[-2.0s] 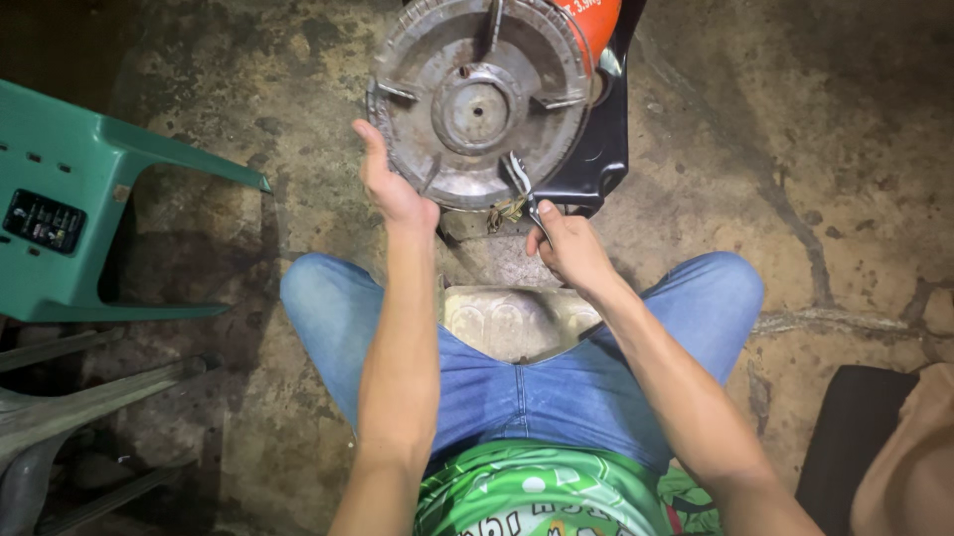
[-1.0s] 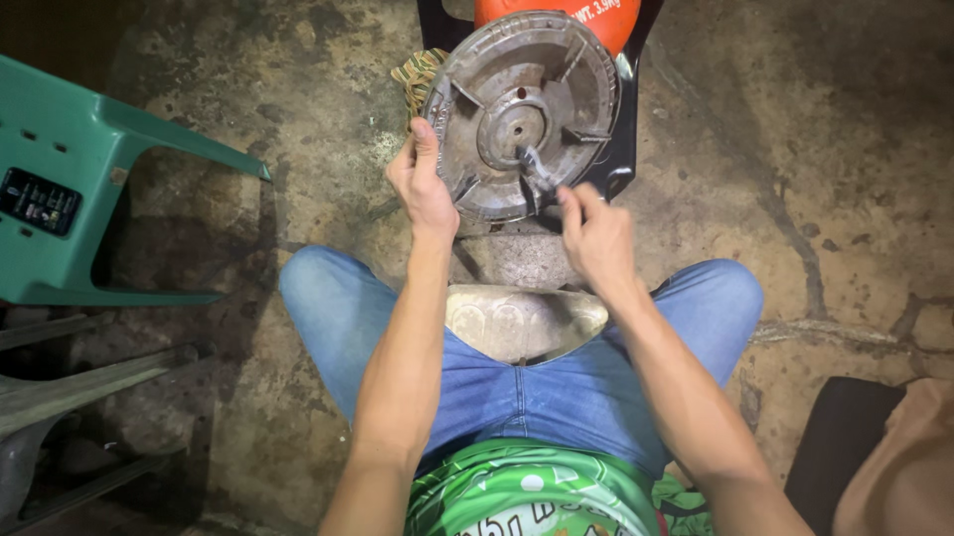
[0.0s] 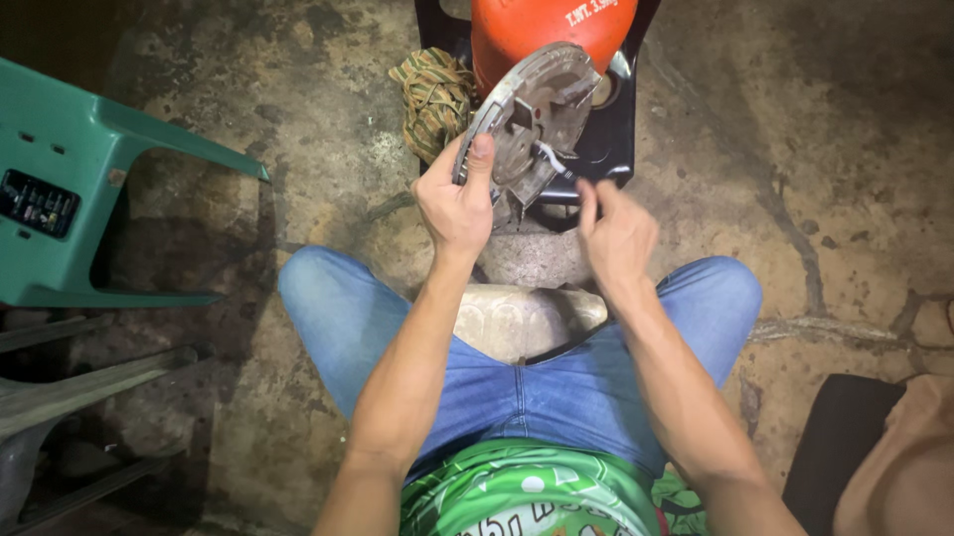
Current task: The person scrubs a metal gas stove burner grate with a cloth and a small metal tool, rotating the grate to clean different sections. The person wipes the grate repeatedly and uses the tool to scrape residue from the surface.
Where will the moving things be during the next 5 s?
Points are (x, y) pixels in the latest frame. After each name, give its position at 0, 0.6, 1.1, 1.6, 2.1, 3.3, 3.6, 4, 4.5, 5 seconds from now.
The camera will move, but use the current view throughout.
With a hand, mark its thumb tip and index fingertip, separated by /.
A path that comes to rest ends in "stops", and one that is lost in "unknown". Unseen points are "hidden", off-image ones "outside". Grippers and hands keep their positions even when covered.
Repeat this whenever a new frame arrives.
round metal burner grate: (522, 134) (527, 148) (530, 159) (544, 170) (542, 168) (556, 193) (549, 206) (532, 197) (548, 207) (538, 211)
small black and white brush: (562, 168) (569, 169) (580, 164) (543, 177) (542, 175) (545, 169) (551, 170) (654, 159) (648, 143) (624, 139)
left hand: (486, 140)/(479, 132) (463, 139)/(470, 139) (452, 140)/(468, 152) (467, 151)/(478, 166) (459, 151)/(477, 160) (481, 161)/(497, 172) (493, 164)/(494, 143) (470, 158)/(473, 147) (479, 161)/(491, 175) (529, 193)/(515, 172)
right hand: (581, 185)/(592, 201) (593, 183)/(600, 195) (587, 181)/(584, 209) (565, 190)/(575, 212) (569, 192)/(574, 213) (565, 194)/(559, 211) (569, 188)/(559, 214) (612, 188)/(623, 192) (606, 180)/(623, 174) (617, 174)/(640, 137)

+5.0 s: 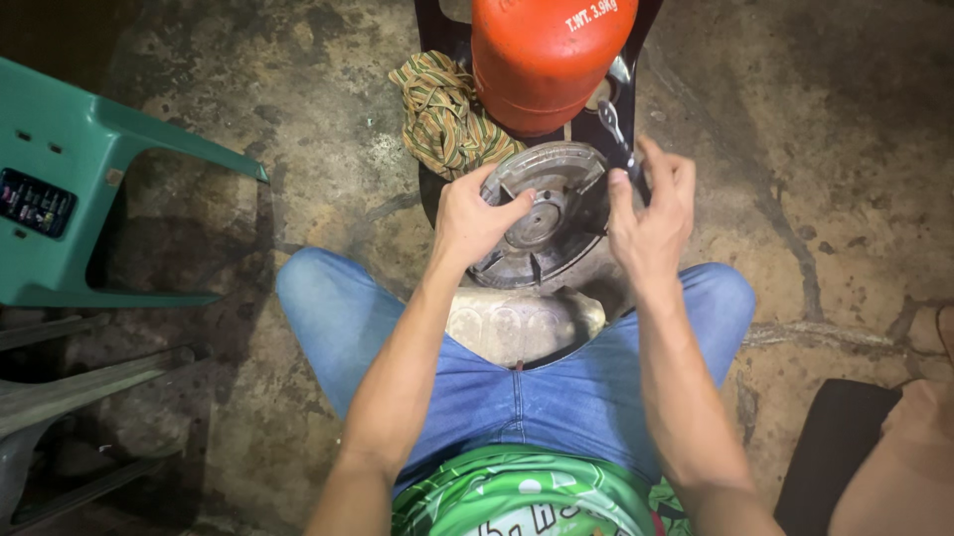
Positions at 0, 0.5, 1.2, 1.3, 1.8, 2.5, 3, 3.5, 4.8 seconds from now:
round metal burner grate: (538, 216) (529, 213) (536, 154) (537, 151) (536, 153) (544, 155) (548, 161) (549, 160) (557, 163)
small black and white brush: (623, 144) (612, 155) (608, 121) (605, 116) (584, 118) (584, 129) (603, 131) (596, 130) (605, 141)
left hand: (530, 198)/(515, 177) (514, 197)/(499, 178) (516, 149)/(508, 131) (519, 143)/(509, 124) (518, 144)/(508, 127) (521, 148)/(509, 127) (535, 155)/(523, 132) (535, 154)/(525, 128) (543, 157)/(529, 142)
right hand: (617, 180)/(640, 143) (624, 174)/(637, 155) (614, 119)/(628, 120) (611, 115)/(625, 114) (590, 126)/(607, 122) (589, 138)/(605, 138) (606, 137)/(623, 138) (603, 132)/(619, 130) (599, 142)/(625, 137)

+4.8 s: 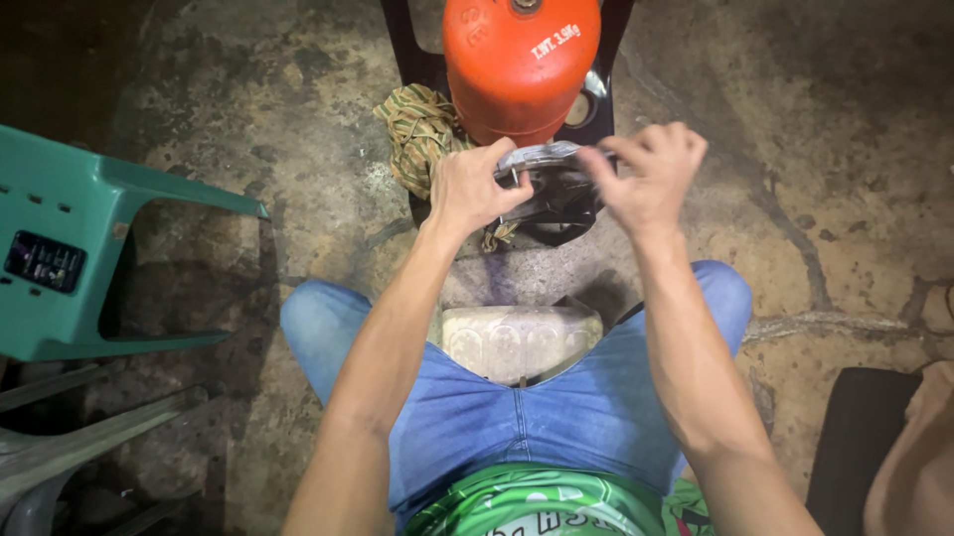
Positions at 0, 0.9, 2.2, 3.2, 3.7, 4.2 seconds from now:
round metal burner grate: (540, 179) (537, 179) (538, 178) (511, 173) (512, 176) (492, 155)
left hand: (525, 175)/(511, 161) (526, 176)/(514, 159) (522, 177)/(506, 163) (492, 167)/(478, 151) (488, 170)/(472, 158) (439, 162)/(431, 156)
right hand: (579, 156)/(604, 148) (585, 149)/(614, 153) (564, 159)/(592, 157) (599, 158)/(620, 150) (582, 165)/(597, 158) (588, 169)/(576, 175)

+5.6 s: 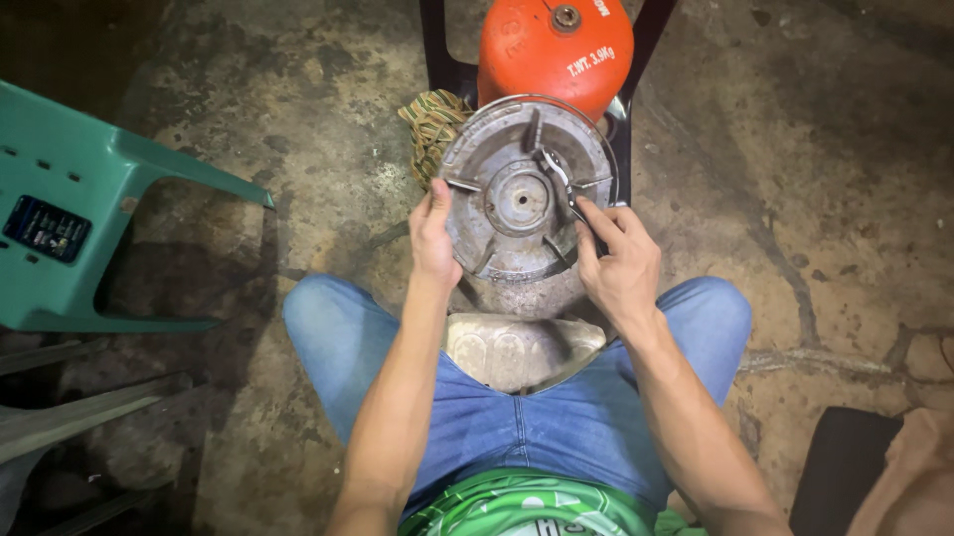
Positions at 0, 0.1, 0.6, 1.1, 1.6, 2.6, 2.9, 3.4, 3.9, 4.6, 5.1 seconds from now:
round metal burner grate: (525, 192) (526, 190) (536, 200) (536, 207) (540, 219) (550, 227) (544, 226) (543, 230) (543, 234) (532, 234) (530, 234)
small black and white brush: (568, 189) (560, 189) (543, 224) (532, 230) (540, 234) (529, 211) (508, 258) (575, 184) (563, 193) (529, 213) (589, 186)
left hand: (434, 182)/(466, 171) (441, 181)/(466, 170) (455, 175)/(483, 172) (457, 175)/(486, 174) (474, 176)/(497, 179) (459, 165)/(511, 188) (462, 162)/(506, 180) (478, 176)/(507, 200) (486, 178)/(496, 215) (501, 197)/(489, 231) (514, 211)/(490, 241)
right hand: (579, 225)/(580, 199) (572, 230)/(571, 205) (574, 248)/(555, 223) (572, 262)/(545, 238) (569, 254)/(545, 234) (551, 239)/(548, 218) (540, 273)/(527, 256) (586, 212)/(584, 192) (578, 222)/(579, 200) (547, 241)/(547, 219) (605, 205)/(606, 184)

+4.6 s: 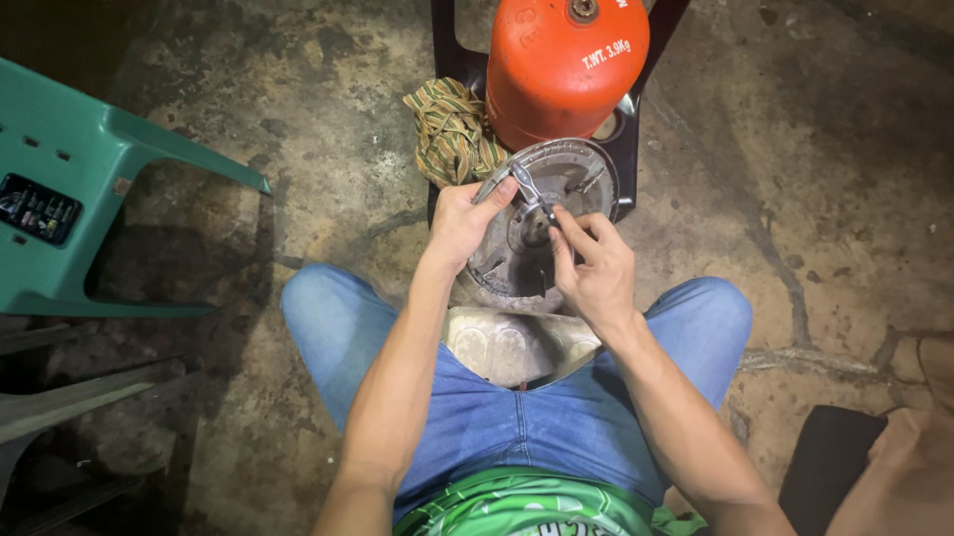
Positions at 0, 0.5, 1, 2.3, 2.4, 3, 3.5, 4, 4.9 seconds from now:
round metal burner grate: (540, 223) (538, 223) (529, 227) (507, 192) (509, 193) (526, 225) (531, 236) (526, 233) (533, 237)
small black and white brush: (540, 201) (601, 176) (593, 187) (569, 252) (538, 282) (590, 163) (590, 170) (591, 175) (595, 162)
left hand: (511, 184)/(496, 219) (523, 199)/(497, 229) (527, 222)/(503, 234) (483, 190)/(472, 209) (480, 188)/(475, 201) (477, 188)/(461, 225) (487, 196)/(475, 230) (478, 192)/(480, 219) (478, 200)/(486, 221)
right hand: (556, 231)/(558, 208) (616, 196)/(618, 175) (596, 190)/(600, 178) (568, 239)/(561, 227) (536, 274)/(532, 256) (594, 157)/(628, 169) (583, 166)/(621, 170) (590, 173)/(634, 172) (600, 164)/(636, 176)

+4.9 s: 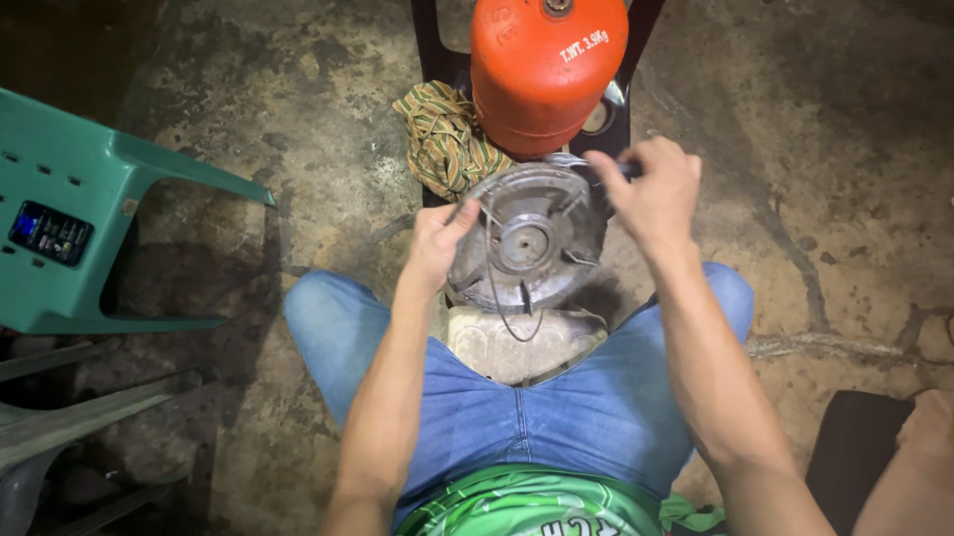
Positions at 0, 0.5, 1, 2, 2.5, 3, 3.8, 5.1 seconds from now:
round metal burner grate: (526, 240) (532, 212) (559, 226) (539, 227) (531, 213) (526, 217) (527, 232) (521, 224)
small black and white brush: (581, 162) (653, 165) (690, 171) (530, 223) (544, 213) (549, 218) (534, 225) (551, 197)
left hand: (470, 207)/(480, 227) (434, 186)/(480, 185) (489, 218)/(498, 184) (524, 230)/(503, 177) (525, 238)/(505, 189) (518, 239)/(501, 192) (515, 237)/(495, 189) (512, 218)/(491, 172)
right hand: (586, 164)/(623, 174) (607, 188)/(604, 189) (639, 184)/(635, 185) (541, 236)/(543, 219) (552, 235)/(558, 233) (551, 233)/(560, 236) (539, 232)/(551, 239) (558, 217)/(569, 214)

